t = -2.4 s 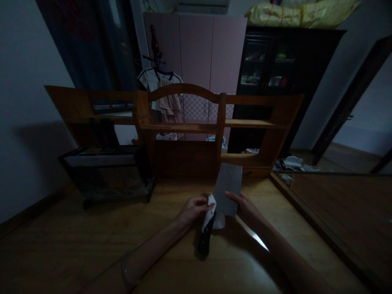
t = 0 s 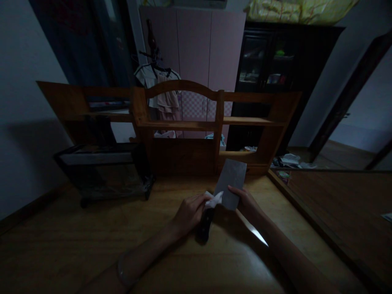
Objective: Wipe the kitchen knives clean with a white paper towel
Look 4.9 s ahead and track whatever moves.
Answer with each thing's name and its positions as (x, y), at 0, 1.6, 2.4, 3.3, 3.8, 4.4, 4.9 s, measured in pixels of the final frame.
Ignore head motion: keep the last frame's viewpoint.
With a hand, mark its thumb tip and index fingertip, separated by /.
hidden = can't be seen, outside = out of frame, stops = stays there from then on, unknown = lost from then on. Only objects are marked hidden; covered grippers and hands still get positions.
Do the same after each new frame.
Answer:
cleaver with black handle: (225, 193) (227, 190) (233, 183) (239, 180) (233, 196) (186, 169) outside
white paper towel: (214, 200) (204, 205) (210, 209) (204, 224) stops
left hand: (208, 203)/(214, 203) (208, 199)/(211, 195) (208, 199)/(214, 201) (201, 205)/(192, 185) (228, 215)/(243, 207) (199, 175)/(205, 160) unknown
right hand: (230, 187)/(226, 188) (233, 185)/(229, 184) (238, 182)/(235, 181) (244, 180)/(240, 178) (235, 187)/(235, 184) (245, 181)/(234, 179) (240, 186)/(234, 182)

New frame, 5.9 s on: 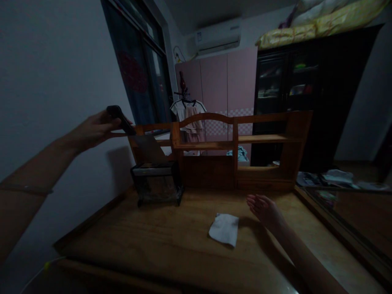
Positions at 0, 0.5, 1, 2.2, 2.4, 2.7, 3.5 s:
cleaver with black handle: (145, 143) (146, 145) (149, 149) (145, 168) hidden hidden hidden
honing steel with black handle: hidden hidden hidden hidden hidden (149, 154) (154, 94)
left hand: (122, 122)/(126, 120) (128, 123)/(132, 121) (136, 124)/(131, 118) (152, 149)/(149, 152) (159, 152)/(153, 148) (157, 151)/(152, 148) (165, 63)/(157, 48)

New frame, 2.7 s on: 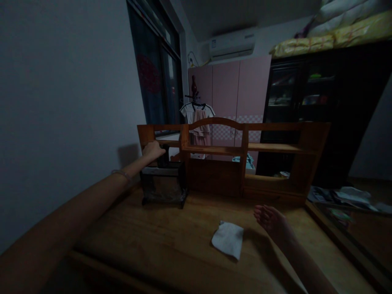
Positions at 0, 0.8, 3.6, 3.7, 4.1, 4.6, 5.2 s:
white paper towel: (228, 239) (228, 239) (228, 239) (228, 239) (235, 243) (230, 208) (225, 210)
honing steel with black handle: (158, 154) (172, 98) hidden hidden (253, 206) (260, 192) (237, 205)
left hand: (166, 151)/(161, 148) (186, 69)/(179, 55) unknown

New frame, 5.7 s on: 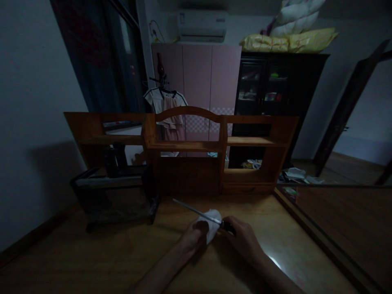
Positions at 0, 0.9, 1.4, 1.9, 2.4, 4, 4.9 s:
white paper towel: (211, 224) (205, 217) (203, 217) (196, 221) (203, 214) (202, 222) (206, 223)
honing steel with black handle: (209, 218) (210, 219) (208, 218) (201, 224) (210, 217) (216, 235) (219, 237)
left hand: (211, 223)/(213, 220) (208, 217)/(208, 214) (205, 215)/(204, 215) (198, 222)/(197, 220) (204, 214)/(204, 215) (201, 229)/(203, 224) (206, 229)/(208, 222)
right hand: (223, 231)/(223, 227) (226, 230)/(221, 221) (225, 229)/(220, 222) (220, 235)/(214, 227) (228, 229)/(222, 220) unknown

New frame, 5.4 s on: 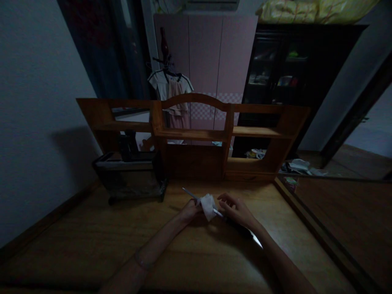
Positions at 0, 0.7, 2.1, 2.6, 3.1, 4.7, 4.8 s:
white paper towel: (208, 206) (198, 191) (204, 196) (193, 189) (189, 188) (183, 185) (183, 185)
honing steel with black handle: (216, 212) (209, 197) (203, 197) (208, 196) (211, 196) (214, 196) (214, 197)
left hand: (209, 205)/(211, 203) (198, 192)/(197, 189) (207, 197)/(207, 196) (196, 190)/(195, 185) (190, 187)/(190, 184) (186, 188)/(186, 184) (187, 188)/(187, 185)
right hand: (223, 202)/(220, 201) (220, 207)/(223, 204) (216, 206)/(219, 206) (223, 204)/(223, 204) (226, 206)/(226, 204) (232, 204)/(232, 204) (232, 204)/(232, 205)

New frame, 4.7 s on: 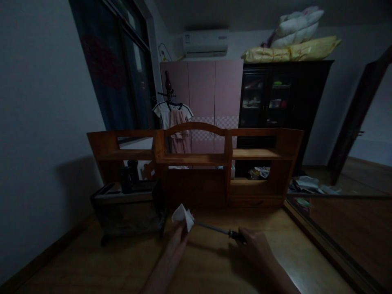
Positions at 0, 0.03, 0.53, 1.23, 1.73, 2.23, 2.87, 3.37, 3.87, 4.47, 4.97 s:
white paper towel: (183, 217) (184, 218) (202, 233) (207, 231) (207, 231) (204, 229) (191, 220) (205, 231) (195, 225) (182, 217) (208, 233)
honing steel with black handle: (218, 230) (219, 231) (215, 236) (209, 231) (208, 232) (205, 234) (217, 228) (205, 232) (212, 230) (217, 229) (210, 236)
left hand: (187, 220)/(187, 216) (188, 221)/(188, 217) (208, 236)/(207, 232) (204, 229)/(206, 224) (202, 230)/(209, 226) (207, 232)/(207, 229) (192, 224)/(191, 218) (209, 235)/(208, 228) (196, 227)/(195, 220) (185, 220)/(182, 215) (211, 237)/(210, 235)
right hand: (240, 239)/(240, 240) (239, 240)/(240, 240) (234, 243)/(236, 245) (228, 243)/(228, 246) (228, 244)/(228, 248) (230, 245)/(229, 246) (240, 237)/(238, 238) (225, 244)/(226, 249) (235, 241)/(234, 243) (239, 237)/(237, 238) (232, 245)/(232, 247)

